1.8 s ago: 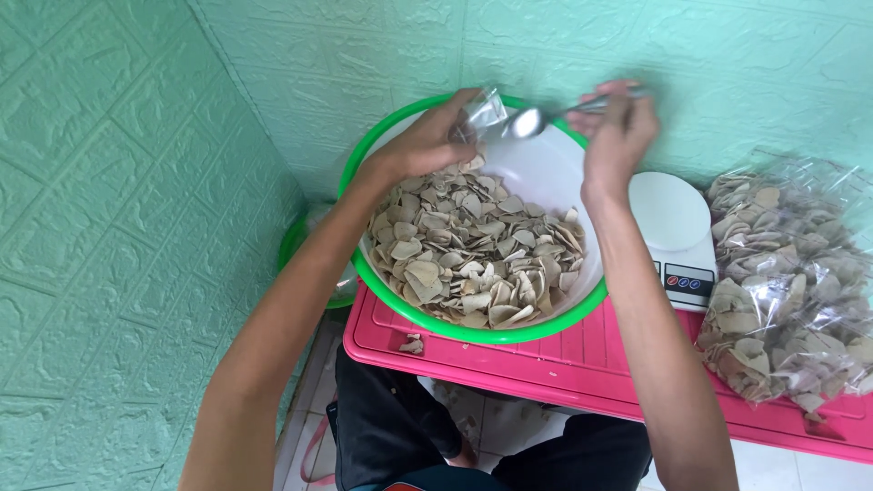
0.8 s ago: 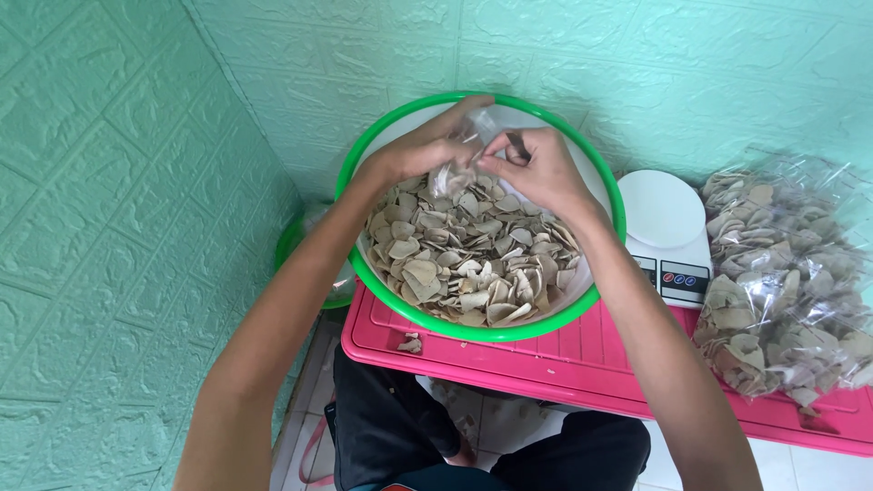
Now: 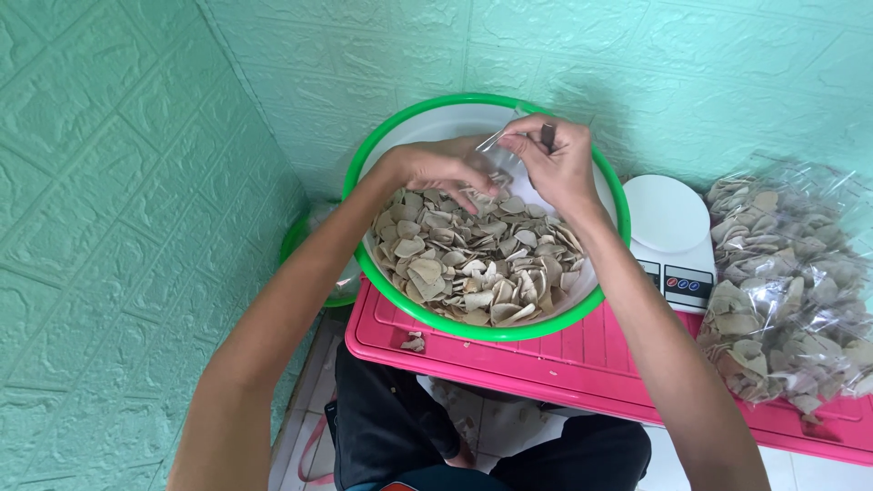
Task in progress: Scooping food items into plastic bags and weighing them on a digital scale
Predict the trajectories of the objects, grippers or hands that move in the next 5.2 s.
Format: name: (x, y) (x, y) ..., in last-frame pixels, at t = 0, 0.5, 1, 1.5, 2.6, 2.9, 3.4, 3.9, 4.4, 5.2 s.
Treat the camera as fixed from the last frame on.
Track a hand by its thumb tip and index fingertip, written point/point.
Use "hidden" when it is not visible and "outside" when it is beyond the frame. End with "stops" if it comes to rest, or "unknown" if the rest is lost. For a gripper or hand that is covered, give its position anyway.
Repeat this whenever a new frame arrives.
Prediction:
metal spoon: (547, 139) (537, 164) (537, 165) (517, 177) (548, 116) (560, 80) (532, 157) (511, 182) (514, 173) (558, 115)
clear plastic bag of crackers: (491, 164) (483, 150) (463, 102) (456, 88) (484, 133) (477, 116) (460, 76) (461, 72) (452, 92) (489, 132)
left hand: (517, 196)/(518, 167) (499, 173)/(510, 151) (486, 130)/(492, 116) (472, 124)/(465, 87) (468, 167)/(481, 139) (478, 152)/(491, 121) (464, 91)/(478, 57) (476, 113)/(484, 64) (452, 125)/(456, 110) (463, 171)/(483, 134)
right hand: (496, 135)/(500, 134) (554, 104)/(529, 119) (540, 146)/(536, 155) (521, 156)/(513, 172) (571, 95)/(549, 102) (598, 82)/(580, 77) (538, 142)/(529, 145) (509, 168)/(502, 181) (532, 142)/(516, 161) (594, 87)/(571, 94)

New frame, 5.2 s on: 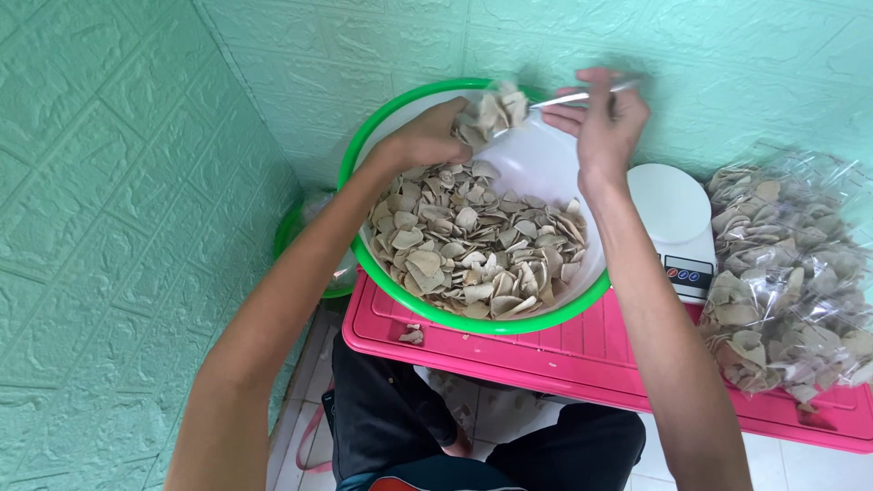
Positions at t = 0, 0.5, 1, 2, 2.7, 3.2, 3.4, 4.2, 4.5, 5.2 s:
metal spoon: (559, 100) (561, 91) (514, 166) (527, 138) (539, 83) (543, 108) (521, 146) (522, 184) (564, 214) (564, 214)
clear plastic bag of crackers: (487, 117) (477, 84) (463, 72) (450, 101) (473, 109) (461, 84) (460, 82) (499, 104) (605, 114) (693, 177)
left hand: (460, 159)/(481, 120) (478, 125)/(487, 73) (487, 106)/(486, 63) (451, 139)/(463, 112) (466, 162)/(484, 113) (478, 119)/(475, 88) (476, 103)/(467, 69) (511, 126)/(513, 97) (612, 137)/(609, 108) (706, 199)/(685, 166)
right hand: (597, 70)/(574, 77) (603, 72)/(581, 76) (517, 150)/(506, 158) (567, 125)/(548, 121) (573, 76)/(548, 75) (577, 86)/(558, 90) (542, 120)/(525, 130) (546, 125)/(586, 125) (609, 144)/(611, 140) (703, 188)/(706, 190)

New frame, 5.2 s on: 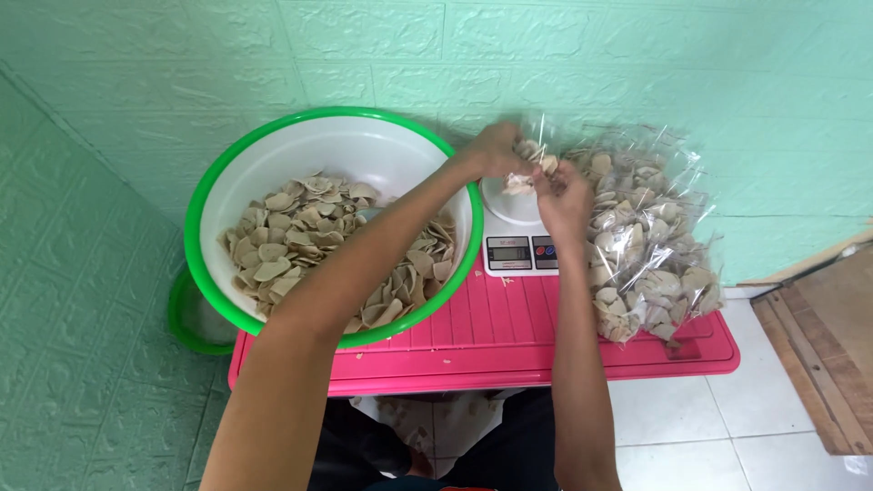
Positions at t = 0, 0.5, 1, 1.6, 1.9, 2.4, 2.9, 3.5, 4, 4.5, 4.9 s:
clear plastic bag of crackers: (529, 160) (523, 182) (524, 184) (524, 184) (524, 184) (526, 185) (527, 188) (534, 171) (567, 190) (720, 321) (715, 330)
left hand: (544, 176)/(526, 152) (541, 178)/(512, 160) (537, 163)/(502, 136) (537, 169)/(502, 136) (537, 170)/(501, 136) (519, 182)/(499, 131) (517, 187)/(524, 166) (540, 186)/(543, 164) (580, 156)/(573, 162) (574, 158)/(568, 168) (577, 161)/(569, 169)
right hand: (536, 167)/(542, 169) (549, 172)/(558, 166) (562, 169)/(568, 164) (560, 169)/(564, 166) (558, 171)/(563, 167) (534, 181)/(551, 169) (531, 185)/(554, 163) (544, 181)/(564, 157) (539, 205)/(600, 165) (765, 295)/(803, 258) (773, 299)/(768, 273)

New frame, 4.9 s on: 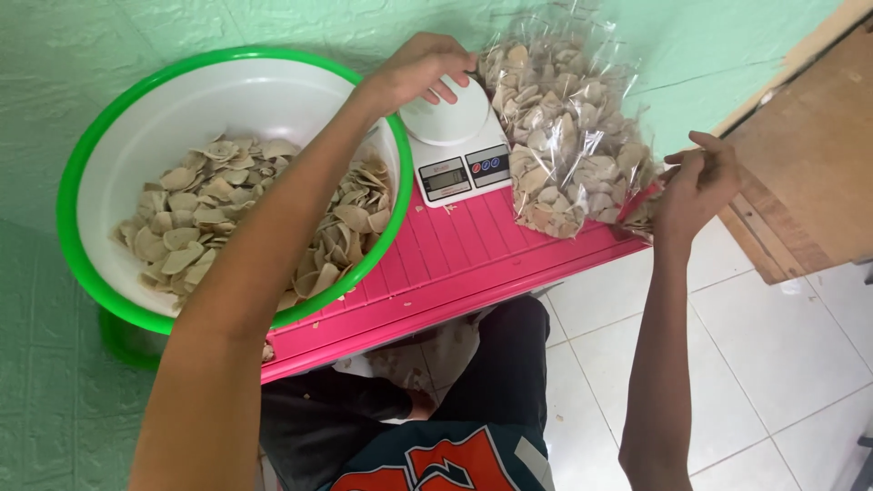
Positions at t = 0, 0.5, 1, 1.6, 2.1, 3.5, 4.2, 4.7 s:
clear plastic bag of crackers: (648, 207) (656, 206) (661, 206) (663, 202) (660, 209) (666, 187) (632, 177) hidden
left hand: (475, 59)/(472, 72) (468, 69)/(474, 76) (478, 77)/(481, 79) (654, 176)/(662, 155) (673, 190)/(668, 182) (648, 147)/(668, 111) (688, 485)/(770, 362) outside
right hand: (696, 161)/(688, 136) (724, 153)/(714, 139) (733, 157)/(730, 143) (738, 161)/(738, 152) (753, 172)/(750, 160) (642, 203)/(722, 176) (621, 186)/(673, 124) (180, 260)/(165, 173)

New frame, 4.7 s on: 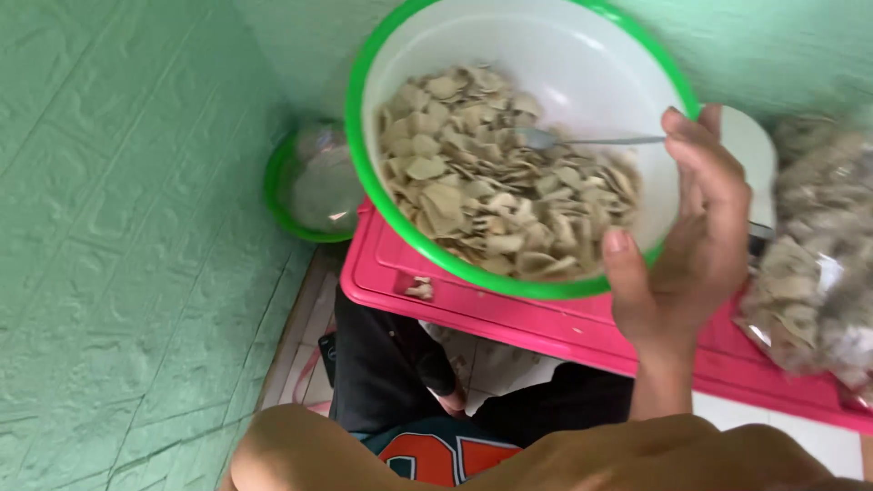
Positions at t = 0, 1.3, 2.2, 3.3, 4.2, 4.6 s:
small clear plastic bag: hidden (303, 213) (274, 147) (512, 81) (501, 106) (500, 88)
left hand: outside/(840, 473) (323, 250)/(307, 221) (259, 124)/(258, 124) (489, 85)/(481, 80) (490, 146)/(517, 31) (483, 128)/(512, 28)
right hand: (621, 217)/(675, 146) (276, 263)/(270, 232) (251, 287)/(225, 267) (535, 85)/(535, 69) (520, 81)/(517, 85) (529, 60)/(509, 57)

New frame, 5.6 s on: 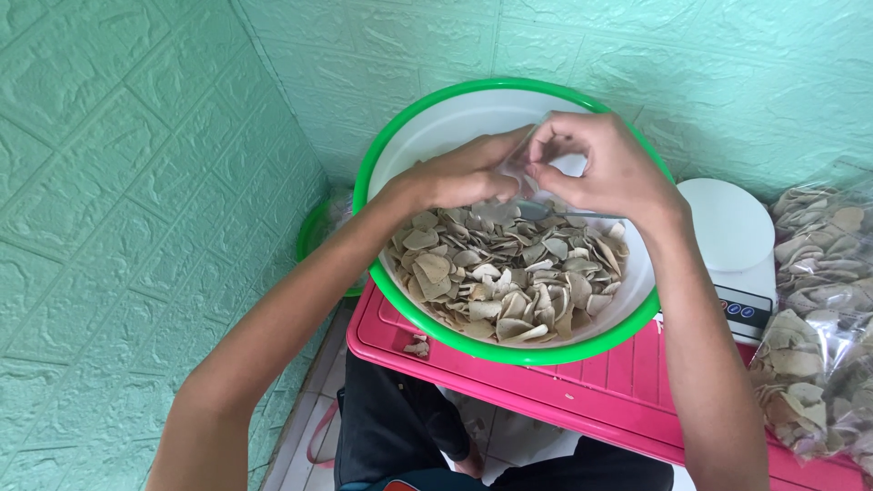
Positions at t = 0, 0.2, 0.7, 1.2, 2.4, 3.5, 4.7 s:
metal spoon: (573, 213) (573, 213) hidden hidden hidden (560, 220) (595, 138)
small clear plastic bag: (516, 180) (507, 195) (498, 216) (497, 215) (494, 212) (513, 154) (517, 162)
left hand: (514, 190)/(553, 134) (517, 201)/(558, 151) (524, 224)/(566, 197) (520, 222)/(577, 171) (520, 207)/(560, 147) (506, 190)/(526, 115) (496, 189)/(525, 123)
right hand: (529, 172)/(526, 160) (535, 184)/(516, 170) (521, 240)/(517, 235) (514, 241)/(528, 236) (525, 202)/(499, 202) (593, 236)/(581, 221) (608, 129)/(608, 133)

